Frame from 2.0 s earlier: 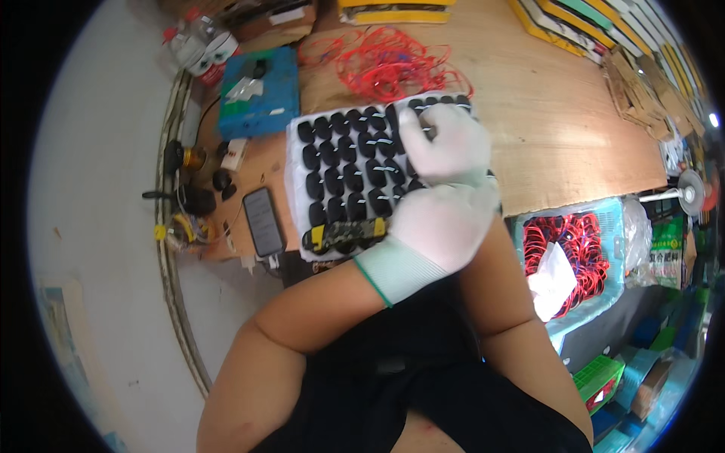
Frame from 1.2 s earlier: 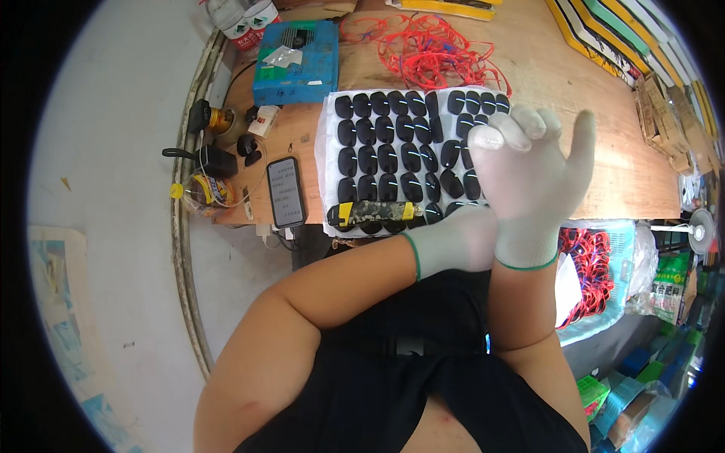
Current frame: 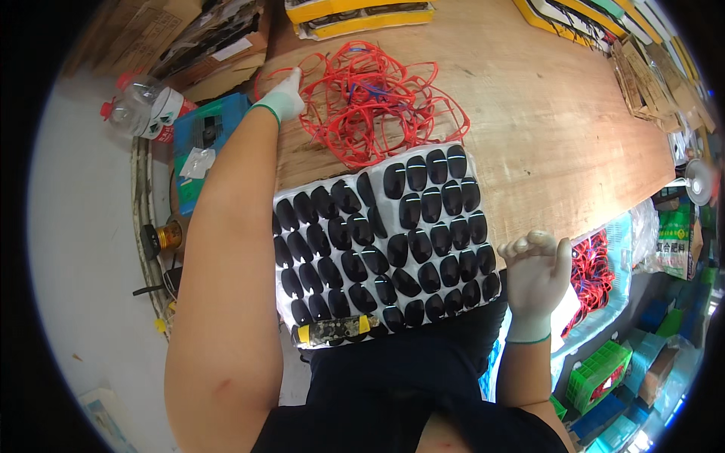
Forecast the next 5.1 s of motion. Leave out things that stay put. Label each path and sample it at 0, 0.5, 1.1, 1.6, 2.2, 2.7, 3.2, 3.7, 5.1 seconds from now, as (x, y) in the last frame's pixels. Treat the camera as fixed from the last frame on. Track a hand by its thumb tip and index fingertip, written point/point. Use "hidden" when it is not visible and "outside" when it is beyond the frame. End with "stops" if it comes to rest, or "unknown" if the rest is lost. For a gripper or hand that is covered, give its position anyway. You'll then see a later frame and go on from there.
red sunglasses frame: (280, 79) (304, 113) (243, 279) (290, 315) (358, 346) (377, 380) (364, 364) (353, 371) (464, 303)
dark sunglass lens: (394, 180) (394, 180) (370, 178) (388, 319) (376, 370) (392, 392) (376, 370) (356, 378) (457, 346)
left hand: (295, 101)/(298, 78) (307, 126)/(309, 82) (247, 307)/(253, 303) (304, 343)/(293, 308) (372, 377)/(369, 366) (386, 420)/(391, 396) (363, 395)/(370, 385) (349, 403)/(357, 371) (340, 178)/(331, 168)
right hand: (568, 242)/(539, 239) (447, 227)/(434, 218) (377, 177)/(375, 165) (380, 341)/(390, 304) (388, 381)/(387, 364) (404, 393)/(401, 398) (389, 368)/(390, 381) (367, 396)/(364, 391) (447, 352)/(461, 316)

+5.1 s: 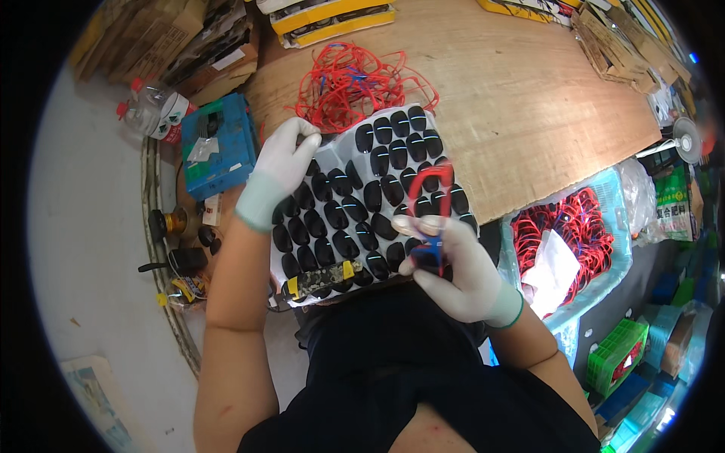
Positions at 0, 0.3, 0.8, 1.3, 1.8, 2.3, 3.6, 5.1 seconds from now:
red sunglasses frame: (431, 221) (398, 221) (365, 235) (372, 230) (370, 224) (354, 251) (496, 179) (496, 179)
red sunglasses frame: (279, 138) (279, 138) (279, 138) (279, 138) (279, 138) (279, 138) (263, 159) (357, 282)
dark sunglass lens: (323, 138) (368, 239) (367, 263) (372, 252) (366, 240) (348, 274) hidden hidden
dark sunglass lens: (365, 137) (365, 137) (365, 137) (365, 137) (365, 137) (365, 137) (369, 143) (363, 302)
left hand: (317, 137)/(311, 134) (368, 240)/(366, 225) (336, 256)/(365, 250) (350, 244)/(357, 243) (362, 260)/(369, 253) (348, 307)/(363, 284) (257, 177)/(258, 147) (353, 324)/(360, 314)
right hand: (422, 270)/(421, 217) (387, 274)/(392, 253) (388, 282)/(377, 286) (381, 281)/(388, 281) (378, 272)/(380, 270) (372, 317)/(365, 297) (369, 154)/(370, 137) (380, 284)/(375, 298)

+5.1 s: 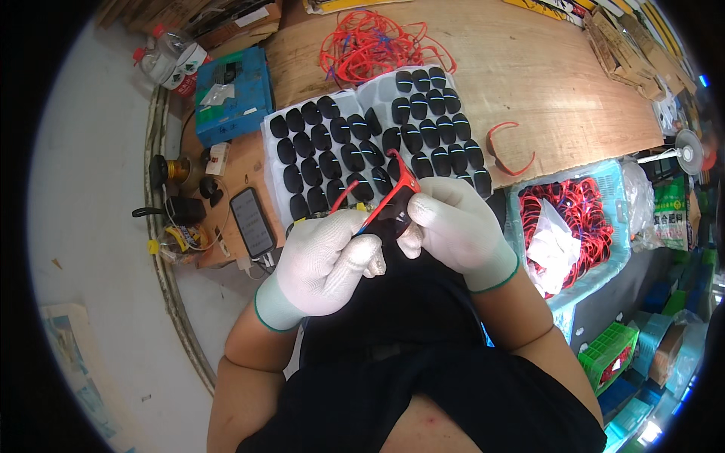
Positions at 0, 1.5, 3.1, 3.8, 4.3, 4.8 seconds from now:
red sunglasses frame: (383, 202) (399, 207) (393, 187) (381, 186) (379, 197) (365, 192)
dark sunglass lens: (328, 108) (328, 108) (407, 211) (403, 209) (397, 221) (364, 222)
left hand: (380, 238)/(383, 238) (392, 252)/(415, 226) (384, 205)/(401, 201) (381, 210)/(382, 209) (376, 203)/(383, 208) (348, 199)/(363, 210)
right hand: (409, 202)/(400, 221) (421, 232)/(419, 200) (426, 218)/(409, 225) (410, 228)/(417, 229) (402, 227)/(409, 236) (377, 222)/(405, 240)

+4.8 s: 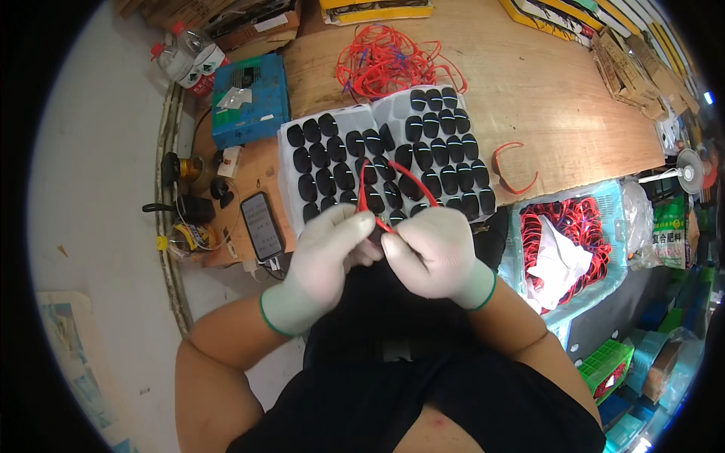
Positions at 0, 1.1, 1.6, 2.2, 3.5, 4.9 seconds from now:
red sunglasses frame: (385, 206) (382, 226) (382, 224) (383, 219) (395, 263) (508, 157)
dark sunglass lens: (376, 232) (383, 234) (390, 226) (387, 221) (396, 262) hidden
left hand: (366, 211)/(378, 221) (383, 249)/(382, 240) (368, 227)/(382, 220) (365, 220)/(383, 214) (393, 281)/(393, 274) (424, 213)/(433, 204)
right hand: (392, 233)/(416, 251) (402, 237)/(400, 230) (412, 248)/(397, 250) (406, 247)/(392, 250) (400, 290)/(396, 270) (546, 199)/(565, 194)

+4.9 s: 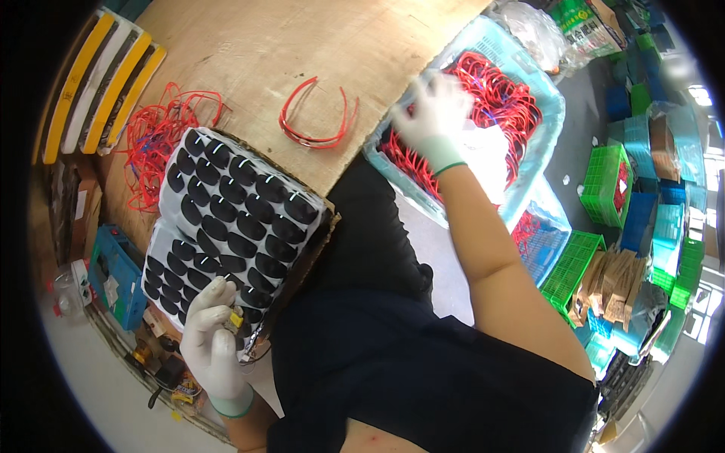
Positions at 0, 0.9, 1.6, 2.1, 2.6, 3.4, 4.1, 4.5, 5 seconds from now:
red sunglasses frame: hidden hidden hidden (146, 204) (145, 341) (200, 374) (215, 342) (217, 363) (215, 366)
dark sunglass lens: (176, 179) (176, 179) (176, 179) (176, 179) (186, 171) (191, 263) (222, 352) (224, 381) (218, 381)
white paper sheet: (485, 156) (453, 191) (455, 189) hidden hidden hidden (445, 213) stops
left hand: (224, 331)/(227, 310) (238, 343)/(240, 326) (159, 283)/(158, 274) (151, 214)/(147, 208) (117, 348)/(126, 336) (206, 374)/(192, 378) (256, 361)/(237, 339) (245, 387)/(241, 376) (228, 390)/(237, 389)
right hand: (394, 115)/(414, 89) (439, 192)/(447, 184) (452, 174)/(456, 173) (289, 176)/(281, 165) (190, 178)/(192, 152) (200, 251)/(186, 249) (239, 349)/(210, 328) (220, 363)/(228, 367) (222, 360)/(235, 368)

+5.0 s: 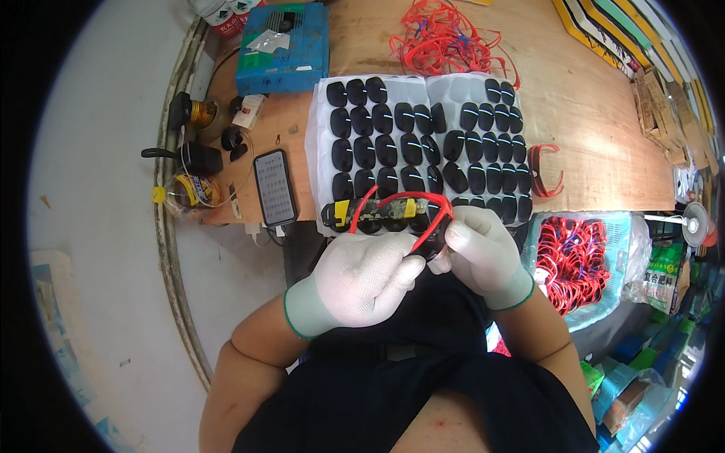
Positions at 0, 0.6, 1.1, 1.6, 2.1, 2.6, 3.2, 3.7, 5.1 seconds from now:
red sunglasses frame: (421, 224) (449, 227) (466, 246) (507, 189) (501, 194) (392, 229) (397, 241) (406, 235) (403, 219)
dark sunglass lens: (432, 241) (458, 249) (475, 269) (498, 230) hidden hidden hidden hidden hidden
dark sunglass lens: (336, 94) (336, 94) (336, 94) (329, 95) (335, 163) (382, 246) (396, 262) (407, 253) (397, 228)
left hand: (420, 258)/(415, 265) (441, 275)/(464, 231) (434, 287)/(462, 261) (338, 97)/(316, 91) (339, 166)/(332, 162) (366, 251)/(373, 237) (380, 268)/(395, 255) (386, 253)/(397, 244) (393, 253)/(401, 243)
right hand: (448, 229)/(433, 247) (454, 268)/(444, 265) (471, 275)/(481, 237) (490, 249)/(507, 169) (487, 245)/(491, 209) (391, 280)/(395, 258) (423, 281)/(415, 286) (436, 277)/(427, 276) (417, 257)/(430, 257)

